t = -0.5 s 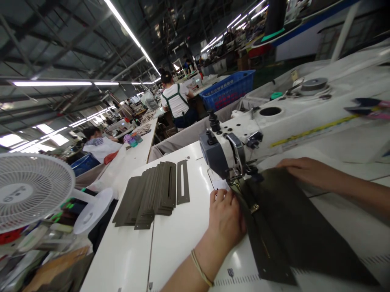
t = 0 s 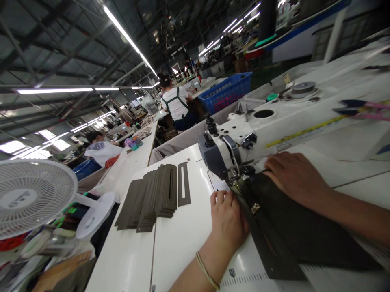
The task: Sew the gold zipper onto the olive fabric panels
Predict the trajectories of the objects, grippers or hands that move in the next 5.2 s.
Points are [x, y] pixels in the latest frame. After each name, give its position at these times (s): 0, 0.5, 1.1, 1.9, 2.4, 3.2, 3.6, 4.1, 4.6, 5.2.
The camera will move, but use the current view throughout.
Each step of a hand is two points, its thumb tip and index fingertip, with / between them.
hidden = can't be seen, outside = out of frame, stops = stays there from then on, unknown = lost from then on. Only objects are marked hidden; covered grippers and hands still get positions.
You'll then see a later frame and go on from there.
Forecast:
olive fabric panel with gold zipper and slotted trim: [286, 225] [286, 227] [286, 231] [282, 206] [282, 203] [272, 190] [267, 185] [258, 188] [263, 182] [266, 180]
left hand: [240, 214]/[240, 207] [239, 204]/[245, 198] [241, 203]/[245, 199] [240, 206]/[244, 199] [242, 208]/[245, 204] [236, 196]/[239, 196] [233, 197]/[239, 196] [236, 212]/[241, 194] [239, 212]/[242, 196] [240, 206]/[244, 200]
right hand: [262, 173]/[263, 174] [250, 195]/[236, 188] [249, 197]/[238, 187] [279, 255]/[256, 233] [284, 241]/[261, 235] [264, 216]/[246, 211] [259, 216]/[244, 205] [240, 183]/[243, 184] [254, 209]/[241, 197] [258, 209]/[241, 203]

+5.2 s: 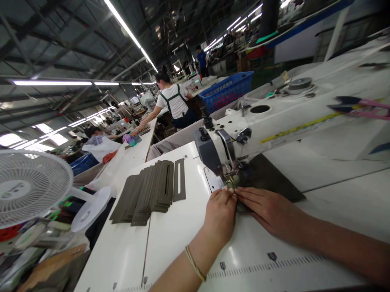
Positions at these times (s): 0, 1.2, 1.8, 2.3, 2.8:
olive fabric panel with gold zipper and slotted trim: [261, 177] [254, 172] stops
left hand: [234, 202]/[239, 197] [231, 197]/[234, 196] [228, 190]/[232, 188] stops
right hand: [251, 205]/[235, 200] [251, 196]/[236, 191] [240, 186]/[229, 183] [238, 185]/[232, 188] [237, 185]/[232, 187]

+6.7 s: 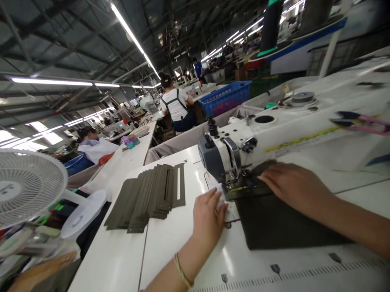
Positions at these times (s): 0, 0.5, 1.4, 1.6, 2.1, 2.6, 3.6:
olive fabric panel with gold zipper and slotted trim: [277, 211] [283, 209] [277, 209] [275, 206] [274, 201] [274, 200] [330, 275]
left hand: [226, 205]/[228, 197] [229, 199]/[234, 197] [230, 193]/[233, 197] [229, 193]/[232, 196] [228, 192]/[231, 195] [229, 194]/[232, 197] [255, 253]/[249, 241]
right hand: [253, 182]/[255, 184] [244, 192]/[233, 190] [245, 190]/[235, 193] unknown

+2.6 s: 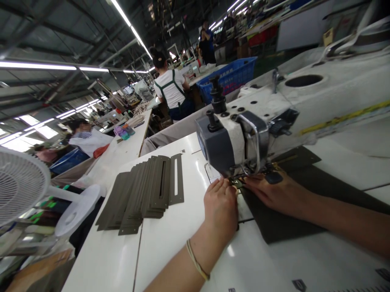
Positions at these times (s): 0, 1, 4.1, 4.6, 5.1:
olive fabric panel with gold zipper and slotted trim: [294, 199] outside hidden hidden hidden
olive fabric panel with gold zipper: hidden hidden hidden outside [308, 231]
olive slotted trim strip: [176, 178] [176, 178] [176, 178] [176, 178] [201, 212]
left hand: [235, 190]/[238, 193] [271, 267]/[262, 250] unknown
right hand: [248, 183]/[244, 186] outside unknown

